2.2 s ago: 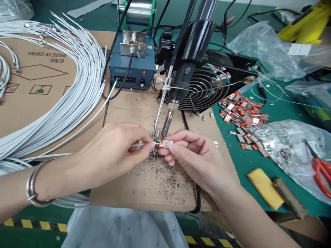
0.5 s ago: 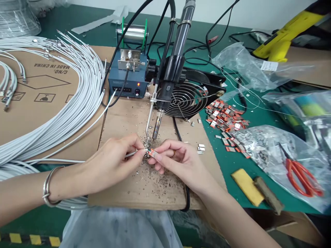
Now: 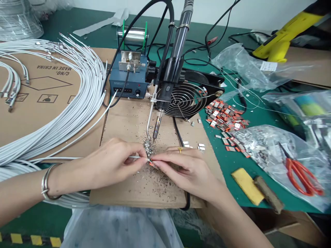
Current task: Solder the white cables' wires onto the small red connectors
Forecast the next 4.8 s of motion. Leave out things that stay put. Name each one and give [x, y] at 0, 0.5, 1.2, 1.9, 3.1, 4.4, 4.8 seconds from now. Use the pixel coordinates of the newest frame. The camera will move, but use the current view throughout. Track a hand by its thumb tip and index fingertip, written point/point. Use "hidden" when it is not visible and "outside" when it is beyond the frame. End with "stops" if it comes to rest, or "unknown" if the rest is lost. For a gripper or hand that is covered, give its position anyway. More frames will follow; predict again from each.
white cable: [134, 158] [139, 167] [128, 188] hidden [138, 219] [145, 143] [146, 144]
small red connector: [152, 163] [152, 177] [161, 191] outside [156, 225] [154, 144] [155, 144]
left hand: [145, 160]/[145, 166] [146, 170]/[148, 177] [148, 192]/[152, 199] unknown
right hand: [155, 163]/[150, 161] [155, 173]/[150, 174] [160, 194]/[159, 191] outside [155, 224]/[155, 222] [155, 144]/[155, 143] [155, 143]/[154, 143]

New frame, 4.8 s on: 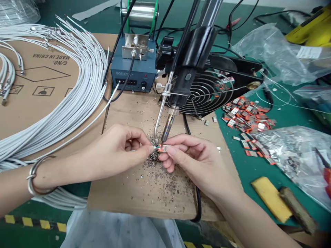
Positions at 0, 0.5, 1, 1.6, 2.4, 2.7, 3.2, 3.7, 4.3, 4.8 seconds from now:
white cable: [152, 147] [134, 151] [135, 152] [137, 150] [135, 151] [135, 151] [150, 147] [151, 147] [150, 148] [147, 155]
small red connector: [163, 148] [162, 149] [163, 148] [164, 150] [164, 149] [165, 149] [165, 149] [166, 149] [165, 150] [162, 158]
right hand: [163, 147]/[162, 146] [161, 149]/[162, 148] [156, 152]/[161, 150] [162, 150]/[162, 149] [165, 149]/[163, 145] [164, 150]/[164, 147] [164, 150]/[163, 147] [163, 150]/[163, 148] [162, 152]/[162, 149] [165, 155]/[160, 155]

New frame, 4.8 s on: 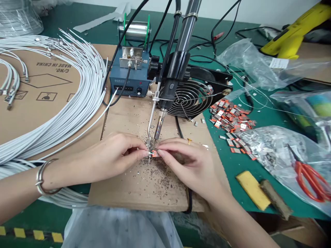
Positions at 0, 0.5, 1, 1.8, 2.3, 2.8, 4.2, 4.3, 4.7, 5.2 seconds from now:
white cable: [143, 152] [143, 155] [131, 151] [131, 151] [130, 151] [130, 151] [144, 237] [144, 243] [144, 245] [141, 236]
small red connector: [156, 154] [155, 160] [156, 148] [158, 147] [159, 147] [158, 147] [161, 247] outside outside outside
left hand: [148, 152]/[148, 159] [150, 157]/[149, 164] [146, 149]/[145, 155] [146, 149]/[148, 153] [146, 149]/[149, 152] [146, 148]/[148, 153] [156, 247]/[155, 242] outside outside/[147, 239] outside/[148, 246]
right hand: [158, 152]/[154, 152] [159, 161]/[152, 160] [155, 149]/[155, 146] [156, 148]/[156, 145] [158, 150]/[159, 146] [157, 150]/[158, 146] outside/[162, 247] outside outside [164, 247]/outside

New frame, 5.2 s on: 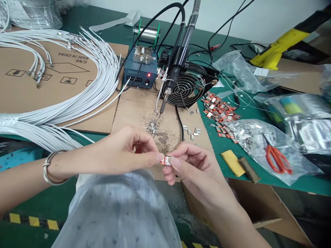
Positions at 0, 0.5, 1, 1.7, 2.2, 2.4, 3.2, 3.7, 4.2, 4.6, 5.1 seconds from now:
white cable: [154, 158] [155, 161] [145, 161] [140, 161] [151, 136] [151, 121] [144, 117] stops
small red connector: [167, 161] [167, 165] [166, 168] [165, 165] [162, 136] [160, 121] [163, 115] stops
left hand: [166, 161]/[158, 166] [165, 162]/[162, 169] [158, 168]/[161, 175] [160, 168]/[164, 172] [157, 138]/[152, 143] [156, 122]/[154, 126] [157, 116]/[157, 121] stops
right hand: [170, 158]/[172, 160] [171, 164]/[173, 163] [167, 170]/[171, 168] [169, 164]/[172, 165] [161, 136]/[162, 137] [161, 120]/[160, 122] [165, 114]/[165, 114] stops

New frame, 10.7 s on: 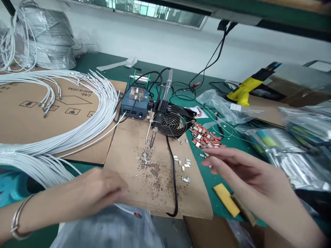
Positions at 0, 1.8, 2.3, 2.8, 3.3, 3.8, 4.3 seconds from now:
left hand: [122, 190]/[127, 194] [172, 94]/[163, 95] [171, 98]/[161, 97] [149, 99]/[143, 103] [151, 112]/[143, 118] [151, 117]/[142, 127] [150, 120]/[143, 128]

